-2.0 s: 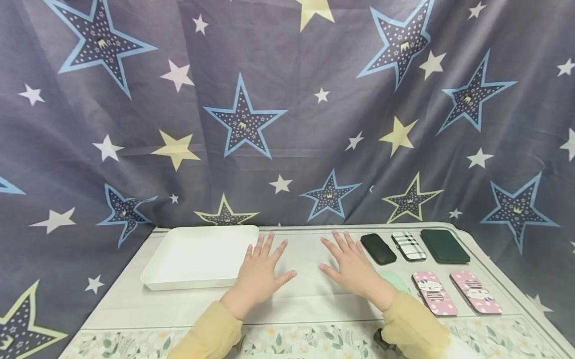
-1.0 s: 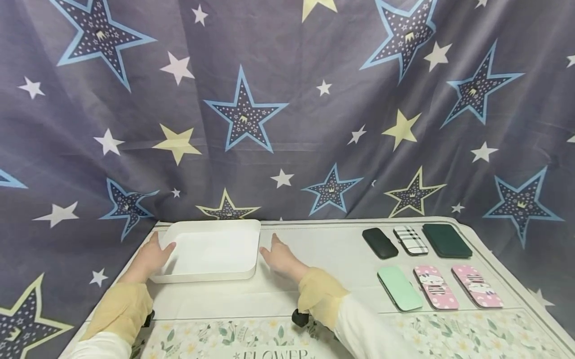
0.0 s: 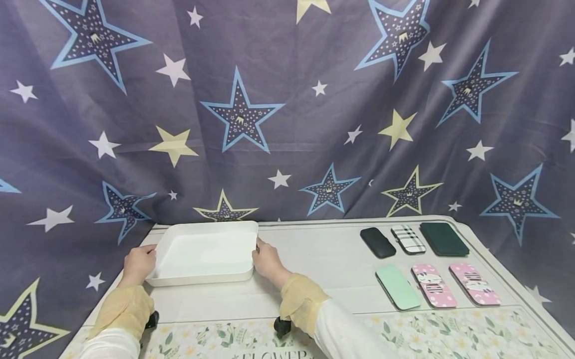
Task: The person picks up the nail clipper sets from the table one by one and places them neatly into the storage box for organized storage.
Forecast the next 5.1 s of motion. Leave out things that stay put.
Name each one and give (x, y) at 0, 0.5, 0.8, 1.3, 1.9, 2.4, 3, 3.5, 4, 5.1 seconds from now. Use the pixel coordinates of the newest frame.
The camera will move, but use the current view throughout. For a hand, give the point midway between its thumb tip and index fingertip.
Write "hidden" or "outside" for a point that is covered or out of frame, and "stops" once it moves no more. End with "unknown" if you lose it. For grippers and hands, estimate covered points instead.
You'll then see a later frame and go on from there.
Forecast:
white plastic tray: (204, 253) (205, 254) (206, 255) (214, 259) (230, 262) (249, 265) (270, 270) (284, 274) (297, 279) (310, 282)
left hand: (146, 247) (147, 248) (149, 250) (154, 254) (169, 259) (188, 263) (207, 266) (220, 269) (233, 273) (246, 273)
right hand: (246, 241) (247, 242) (249, 245) (257, 248) (272, 249) (290, 252) (310, 257) (325, 262) (339, 268) (352, 272)

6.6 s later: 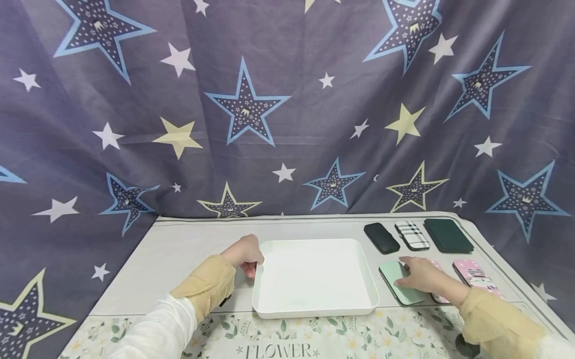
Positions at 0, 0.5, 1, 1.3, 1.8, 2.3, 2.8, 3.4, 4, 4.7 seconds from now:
mint green nail clipper case: (401, 283) (399, 282) (399, 280) (398, 276) (375, 247) (324, 254) (296, 259) (279, 265) (270, 267) (273, 269)
right hand: (386, 269) (387, 269) (385, 267) (383, 261) (360, 239) (309, 244) (283, 250) (273, 258) (266, 261) (271, 262)

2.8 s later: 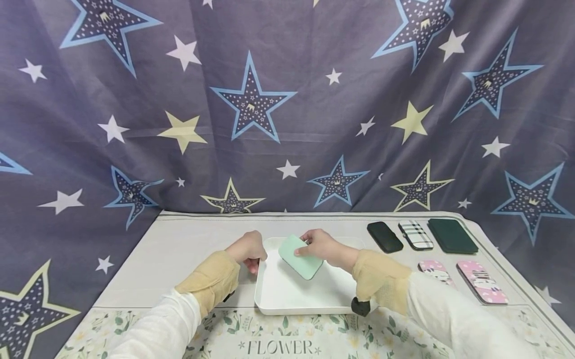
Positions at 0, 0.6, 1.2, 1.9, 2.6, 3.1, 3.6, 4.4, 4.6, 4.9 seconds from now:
mint green nail clipper case: (301, 257) (283, 262) (274, 264) stops
right hand: (286, 247) (276, 255) (269, 257) (274, 259) (274, 252) (300, 205) (347, 197) (363, 216) (366, 219) (367, 223)

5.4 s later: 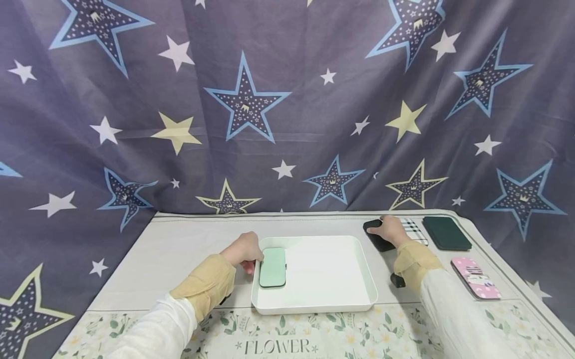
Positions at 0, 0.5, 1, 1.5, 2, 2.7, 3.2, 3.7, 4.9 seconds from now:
black nail clipper case: (378, 236) (379, 235) (380, 236) (378, 226) (360, 214) (332, 224) (309, 247) (302, 261) (299, 265)
right hand: (363, 223) (366, 225) (369, 225) (365, 215) (348, 204) (320, 213) (298, 235) (290, 248) (292, 253)

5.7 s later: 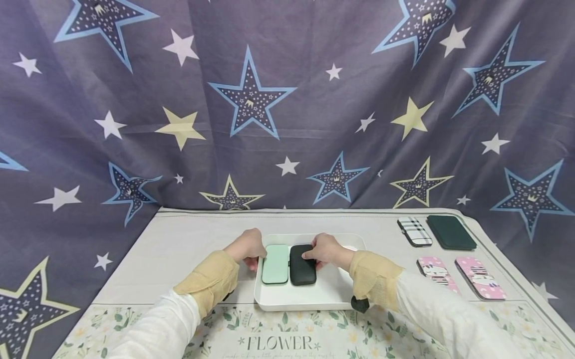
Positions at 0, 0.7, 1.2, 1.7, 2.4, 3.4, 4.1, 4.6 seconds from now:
right hand: (296, 254) (297, 252) (296, 241) (322, 194) (373, 181) (392, 211) (393, 219) (393, 220)

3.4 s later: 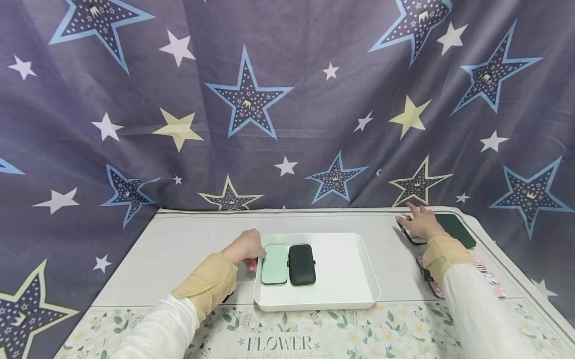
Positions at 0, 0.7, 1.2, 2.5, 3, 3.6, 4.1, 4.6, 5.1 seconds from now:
white plaid nail clipper case: (410, 233) (406, 228) (405, 226) (406, 228) (398, 211) (371, 206) (351, 231) (335, 255) (328, 263)
right hand: (391, 210) (392, 218) (392, 219) (394, 212) (388, 197) (361, 192) (338, 217) (322, 239) (318, 247)

